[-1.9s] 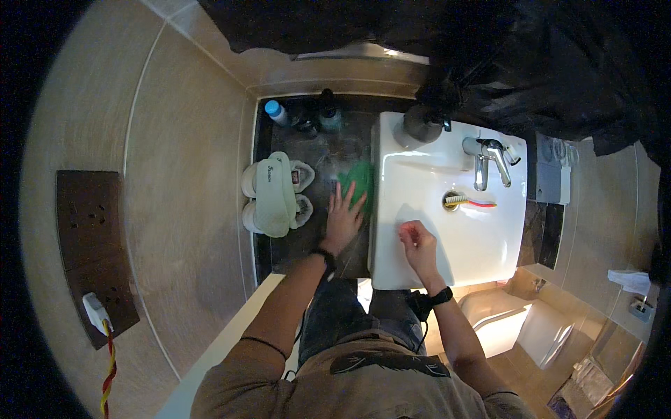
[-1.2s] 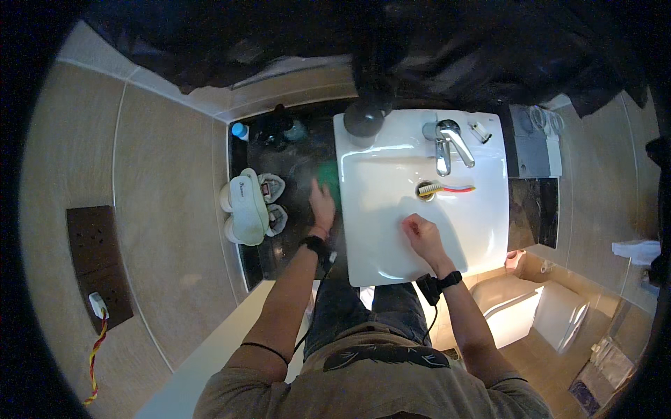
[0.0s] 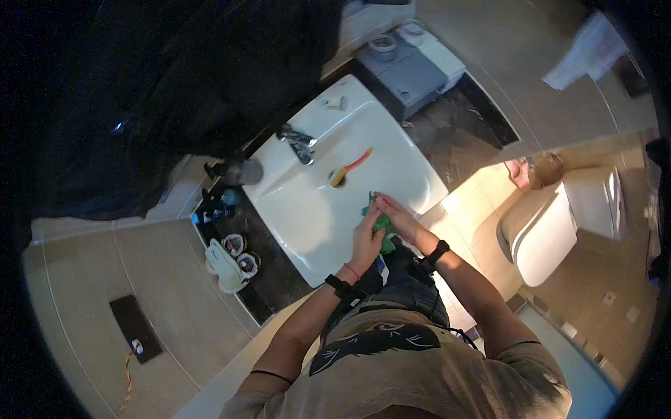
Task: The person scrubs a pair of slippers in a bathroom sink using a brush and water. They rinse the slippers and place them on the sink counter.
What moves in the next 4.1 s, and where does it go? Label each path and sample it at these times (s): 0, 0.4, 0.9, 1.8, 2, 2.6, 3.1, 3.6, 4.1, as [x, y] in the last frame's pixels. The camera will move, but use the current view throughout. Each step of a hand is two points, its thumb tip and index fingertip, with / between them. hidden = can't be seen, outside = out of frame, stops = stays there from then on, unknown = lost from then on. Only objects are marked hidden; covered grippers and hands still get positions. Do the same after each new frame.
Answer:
green cleaning cloth: [382, 222] [396, 239] [453, 195] [463, 157] stops
gray slipper: hidden hidden [516, 141] [516, 141] [516, 141] [516, 141] [516, 141] [508, 139] [524, 153]
left hand: [380, 229]/[381, 210] [388, 234]/[396, 214] [448, 192]/[452, 174] [496, 208]/[493, 206] [505, 197]/[502, 196] [503, 175]/[501, 172] [511, 151]/[513, 146] [510, 140]/[512, 135] [513, 160]/[515, 159]
right hand: [383, 195]/[372, 195] [401, 213]/[388, 222] [484, 255]/[479, 249] [524, 255]/[518, 256] [531, 248]/[526, 247] [526, 207]/[521, 207] [521, 191]/[517, 190] [515, 180]/[511, 179] [515, 185]/[512, 184]

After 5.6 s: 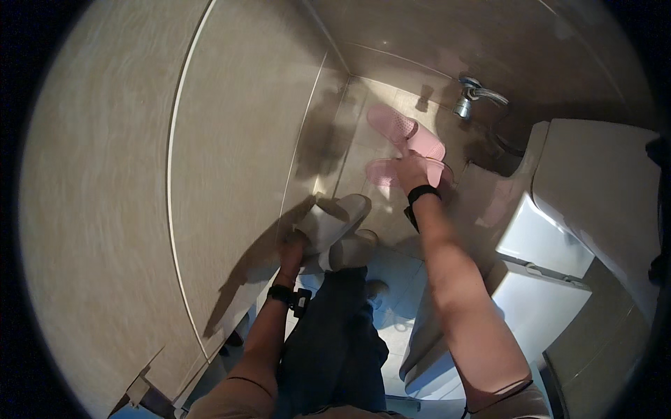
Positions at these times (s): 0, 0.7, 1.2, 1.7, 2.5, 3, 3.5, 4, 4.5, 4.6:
gray slipper: [329, 220] [331, 224] [320, 241] [293, 278] outside outside outside outside [140, 386] [140, 381]
gray slipper: [346, 250] [346, 253] [329, 267] hidden hidden outside outside outside outside [180, 415]
pair of pink slippers: [409, 150] [412, 167] [386, 213] [354, 305] [360, 407] outside [183, 415] [134, 379] stops
left hand: [304, 237]/[294, 227] [309, 242]/[300, 242] [309, 254]/[300, 252] [294, 294]/[287, 290] outside/[228, 406] outside outside outside outside outside
right hand: [395, 170]/[393, 151] [435, 188]/[421, 165] [374, 249]/[378, 244] [350, 336]/[352, 329] outside/[361, 410] outside outside/[180, 418] [132, 388]/[122, 370] [124, 383]/[119, 363] [123, 378]/[116, 357]

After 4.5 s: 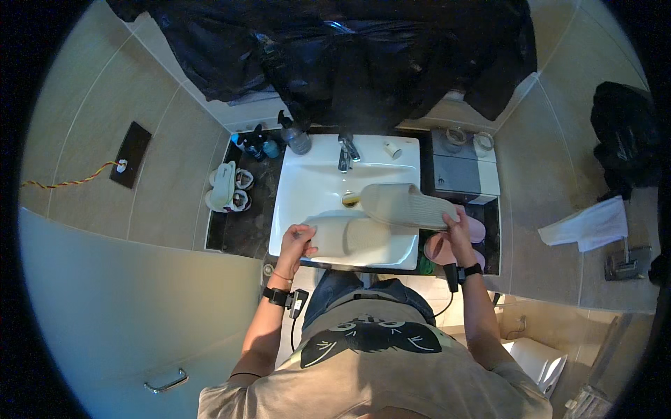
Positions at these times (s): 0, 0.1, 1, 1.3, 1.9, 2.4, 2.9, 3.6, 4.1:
gray slipper: [407, 207] [413, 210] [437, 215] [423, 187] [406, 161] stops
gray slipper: [347, 237] [334, 230] [296, 218] [321, 223] [322, 227] [334, 216] [348, 190] [342, 186] [342, 186]
yellow and red scrub brush: [352, 199] [352, 199] [352, 199] [352, 199] [352, 199] [369, 200] [389, 194] [365, 193] [370, 195]
left hand: [313, 229]/[309, 230] [303, 227]/[298, 228] [266, 216]/[265, 218] [289, 214]/[288, 215] [292, 217]/[291, 220] [306, 210]/[306, 211] [332, 188]/[332, 184] [352, 159]/[357, 165] [345, 184]/[350, 184]
right hand: [443, 213]/[449, 208] [447, 215]/[455, 209] [473, 218]/[475, 213] [460, 202]/[465, 197] [434, 179]/[444, 178] [385, 210]/[385, 205] [399, 204]/[405, 205] [372, 197]/[377, 200] [379, 200]/[380, 201]

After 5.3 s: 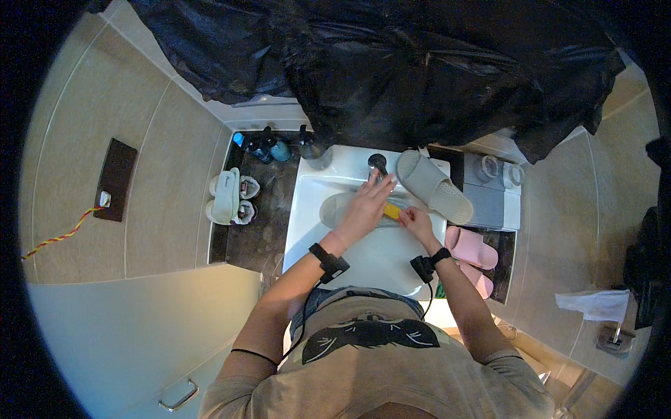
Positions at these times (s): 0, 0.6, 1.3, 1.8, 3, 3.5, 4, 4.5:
gray slipper: [433, 186] [433, 186] [418, 208] [421, 239] [315, 213] [316, 221] [371, 218] [369, 223]
gray slipper: [365, 211] [365, 211] [355, 212] [362, 213] [378, 256] stops
yellow and red scrub brush: [398, 215] [405, 218] [417, 223] [416, 255] [392, 235] [401, 229] [417, 237] [416, 236]
left hand: [382, 205]/[393, 179] [360, 199]/[362, 179] [337, 215]/[334, 205] [340, 205]/[342, 208] [298, 210]/[298, 214] [303, 212]/[301, 214] [371, 228]/[370, 216] [358, 234]/[355, 225]
right hand: [401, 213]/[404, 216] [407, 223]/[412, 221] [422, 220]/[424, 217] [418, 251]/[425, 247] [398, 233]/[399, 228] [407, 229]/[410, 224] [420, 239]/[423, 234] [419, 238]/[422, 233]

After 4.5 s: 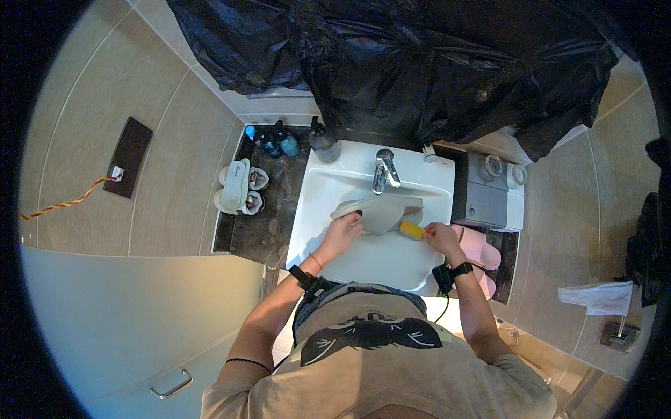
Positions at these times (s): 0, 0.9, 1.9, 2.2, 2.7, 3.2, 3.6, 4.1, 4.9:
gray slipper: [375, 213] [356, 244] stops
gray slipper: [404, 215] [404, 215] [404, 215] [404, 215] [404, 215] [377, 210] [377, 206] [373, 210] [302, 207]
yellow and red scrub brush: [420, 233] [426, 231] [340, 155] [328, 154] [355, 175] [408, 212] [418, 218] [418, 223] [363, 227]
left hand: [363, 226]/[361, 217] [327, 239]/[329, 237] [302, 145]/[320, 115] [301, 142]/[319, 119] [307, 164]/[309, 146] [356, 206]/[357, 209] [346, 203]/[352, 206] [349, 199]/[353, 204] [266, 201]/[267, 208]
right hand: [423, 236]/[427, 231] [429, 237]/[434, 229] [348, 156]/[337, 166] [334, 153]/[322, 163] [365, 175]/[355, 187] [418, 214]/[408, 223] [428, 221]/[417, 228] [428, 226]/[418, 233] [362, 251]/[366, 238]

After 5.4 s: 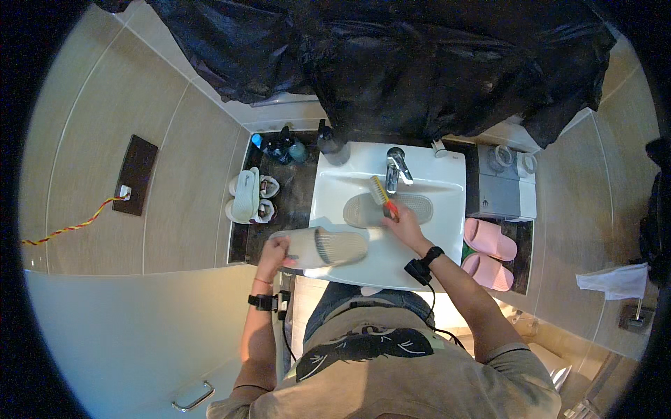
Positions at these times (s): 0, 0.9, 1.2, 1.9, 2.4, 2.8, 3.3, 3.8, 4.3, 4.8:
gray slipper: [320, 248] [376, 239] stops
yellow and red scrub brush: [387, 202] [383, 239] [406, 235] [407, 228] [419, 233] [413, 241] [423, 229] [414, 237] [420, 238] [397, 236]
left hand: [288, 236]/[292, 241] [372, 260]/[368, 222] stops
right hand: [381, 220]/[390, 213] [391, 238]/[395, 239] [409, 234]/[415, 237] [411, 227]/[418, 231] [425, 231]/[431, 232] [430, 234]/[430, 234] [430, 230]/[434, 231] [420, 236]/[431, 239] [424, 239]/[434, 243] [396, 235]/[406, 236]

